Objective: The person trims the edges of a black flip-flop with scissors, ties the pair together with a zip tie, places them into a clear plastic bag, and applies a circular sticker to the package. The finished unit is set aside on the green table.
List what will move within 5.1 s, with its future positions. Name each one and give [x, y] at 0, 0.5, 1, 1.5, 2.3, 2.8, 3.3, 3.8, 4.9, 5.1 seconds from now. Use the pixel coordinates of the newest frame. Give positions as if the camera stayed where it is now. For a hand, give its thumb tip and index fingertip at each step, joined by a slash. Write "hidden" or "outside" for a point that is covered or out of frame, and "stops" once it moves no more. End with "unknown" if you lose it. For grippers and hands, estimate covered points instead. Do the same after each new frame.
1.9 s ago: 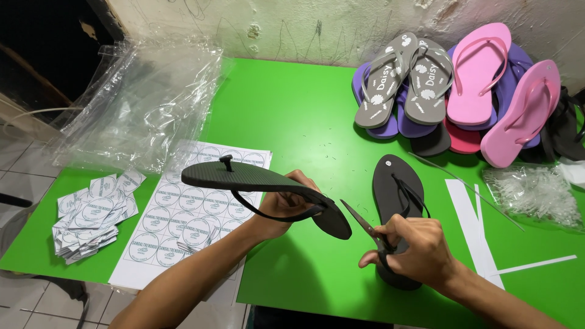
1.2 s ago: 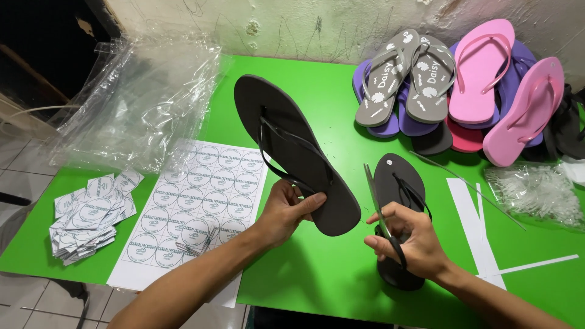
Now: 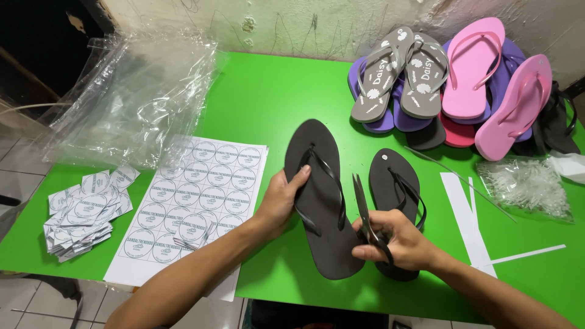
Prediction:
plain black flip-flop: [322, 199] [312, 204] [313, 206] [335, 218] stops
black-handled scissors: [367, 226] [389, 192] [441, 202] [466, 223] stops
small bag of white plastic ties: [523, 186] [523, 186] [523, 186] [523, 186] [523, 186] [517, 189] [517, 189] [517, 189] [525, 195] [513, 200]
left hand: [308, 168]/[317, 166] [309, 189]/[295, 156] [309, 190]/[305, 168] [342, 216]/[344, 175] [346, 206]/[363, 183] [344, 209]/[359, 183] stops
right hand: [354, 254]/[356, 240] [403, 221]/[400, 194] [430, 234]/[447, 205] [467, 249]/[486, 230] [506, 181]/[511, 176] [509, 173]/[517, 174] [500, 179]/[514, 172] [501, 184]/[508, 181] [552, 164]/[549, 166] [526, 172]/[528, 172]

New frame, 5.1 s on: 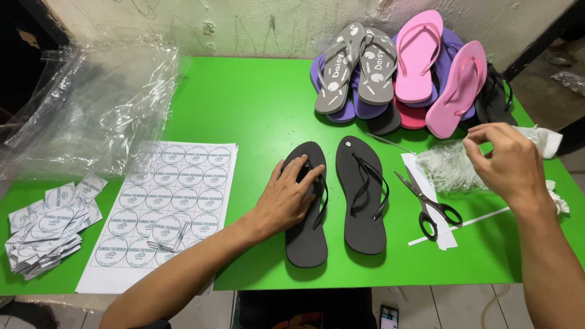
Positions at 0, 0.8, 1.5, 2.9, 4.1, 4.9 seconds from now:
small bag of white plastic ties: [456, 167] [452, 169] [445, 172] [461, 160] stops
thin clear plastic tie: hidden hidden hidden [406, 185] [347, 205] [323, 186]
left hand: [312, 196]/[322, 167] [311, 196]/[321, 168] [355, 193]/[358, 174] [327, 179]/[325, 151] [351, 201]/[352, 196] [323, 181]/[325, 179]
right hand: [467, 143]/[469, 143] [458, 146]/[460, 147] [433, 180]/[440, 169] [409, 193]/[411, 188] [347, 218]/[345, 210] [430, 228]/[440, 205]

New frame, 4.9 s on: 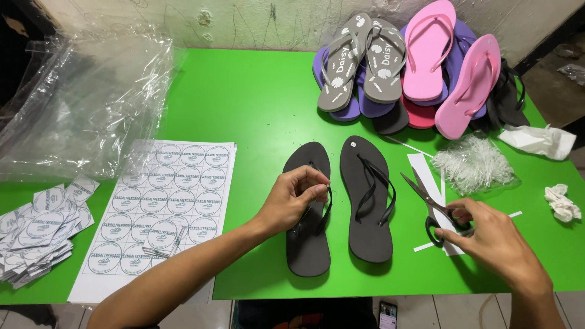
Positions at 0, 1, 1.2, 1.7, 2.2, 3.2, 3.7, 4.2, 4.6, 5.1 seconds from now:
black-handled scissors: [431, 202] [416, 201] [394, 203] [369, 204] [376, 206] [380, 206] [389, 207] [384, 208] [388, 204] [385, 211]
thin clear plastic tie: [327, 193] [315, 220] [318, 212] [312, 217] [319, 220] [302, 230] [302, 235] [302, 242] [316, 243] [323, 240]
left hand: [327, 187]/[329, 185] [326, 187]/[326, 186] [326, 188]/[325, 187] [323, 189]/[325, 187] [329, 200]/[331, 200] [329, 213]/[330, 217] [329, 213]/[331, 216] [330, 216]/[331, 221] [330, 217]/[332, 217] [329, 219]/[333, 213]
right hand: [437, 235]/[448, 210] [419, 235]/[419, 194] [392, 234]/[392, 198] [375, 241]/[381, 195] [383, 221]/[386, 197] [397, 205]/[396, 193] [398, 207]/[402, 193] [399, 202]/[397, 195] [401, 204]/[402, 193] [397, 210]/[399, 197]

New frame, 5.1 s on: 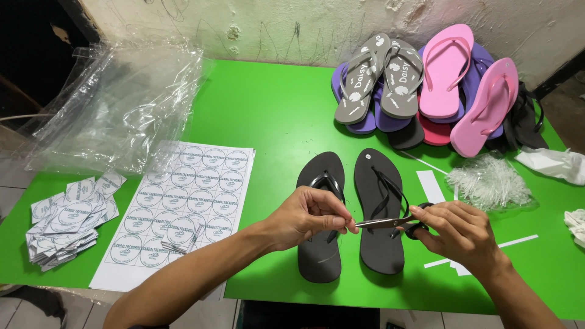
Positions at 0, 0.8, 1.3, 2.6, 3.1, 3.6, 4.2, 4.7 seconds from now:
black-handled scissors: [399, 222] [392, 225] [391, 224] [395, 228] [394, 230] [396, 230] [394, 230] [441, 209]
thin clear plastic tie: [337, 245] [341, 221] [340, 221] [329, 253] [329, 250] [323, 253] [333, 243] [332, 195]
left hand: [344, 225]/[349, 219] [345, 218]/[347, 212] [346, 216]/[347, 211] [346, 225]/[341, 201] [347, 230]/[345, 205] [347, 229]/[344, 204] [349, 229]/[343, 205] [324, 187]/[329, 181]
right hand: [411, 222]/[414, 209] [399, 230]/[404, 215] [398, 228]/[405, 216] [409, 233]/[407, 218] [413, 232]/[408, 219] [403, 237]/[407, 217] [409, 234]/[407, 219] [446, 228]/[460, 213]

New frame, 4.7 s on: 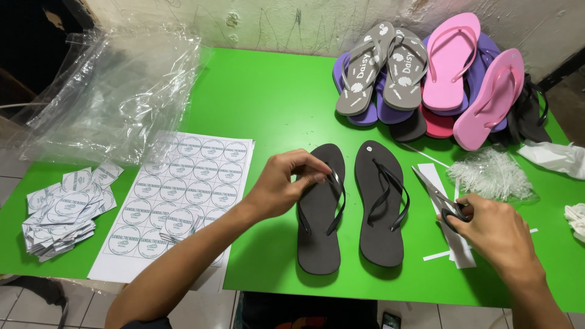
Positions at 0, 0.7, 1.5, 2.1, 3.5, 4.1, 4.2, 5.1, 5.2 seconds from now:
black flip-flop with small white sticker: [380, 203] [380, 203] [372, 198] stops
thin clear plastic tie: [333, 187] [328, 201] [335, 200] [346, 206] [356, 199] stops
left hand: [325, 180]/[330, 173] [314, 188]/[316, 188] [320, 187]/[323, 184] [329, 202]/[332, 199] [347, 201]/[348, 181] [348, 209]/[355, 199] [348, 212]/[355, 199] [350, 211]/[349, 186] [351, 211]/[349, 188]
right hand: [447, 221]/[461, 207] [421, 215]/[428, 200] [371, 211]/[372, 207] [368, 211]/[369, 208] [358, 205]/[364, 199] [358, 211]/[367, 213] [359, 209]/[367, 210] [357, 210]/[370, 208] [359, 208]/[371, 205]

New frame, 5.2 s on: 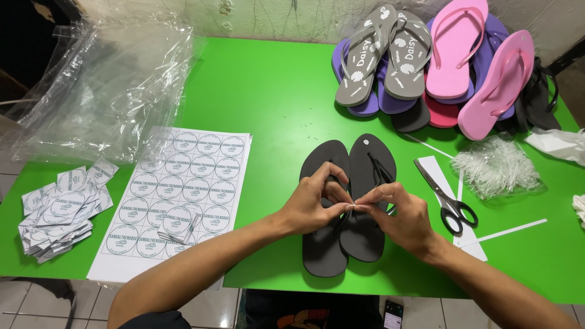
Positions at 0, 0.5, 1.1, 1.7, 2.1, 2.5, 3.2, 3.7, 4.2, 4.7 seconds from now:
plain black flip-flop: [324, 207] [324, 208] [325, 211] [307, 200] [303, 201] stops
black flip-flop with small white sticker: [368, 197] [368, 198] [369, 202] [364, 198] [350, 205] stops
thin clear plastic tie: [353, 206] [352, 206] [354, 216] [326, 219] stops
clear plastic bag: [106, 90] [106, 90] [106, 90] [106, 90] [106, 90] [106, 90] [106, 90] [116, 86] [241, 110] [254, 128]
left hand: [350, 207]/[347, 183] [350, 206]/[344, 185] [345, 218]/[351, 198] [295, 172]/[313, 162] [311, 187]/[321, 161] [306, 260]/[321, 163] [312, 236]/[314, 140] [118, 103]/[123, 95] [201, 108]/[212, 121] [286, 188]/[280, 165]
right hand: [358, 204]/[370, 201] [359, 206]/[366, 200] [363, 217]/[365, 212] [394, 190]/[374, 174] [368, 201]/[354, 177] [342, 267]/[337, 175] [345, 258]/[342, 173] [354, 223]/[350, 167] [366, 183]/[392, 142] [338, 176]/[322, 157]

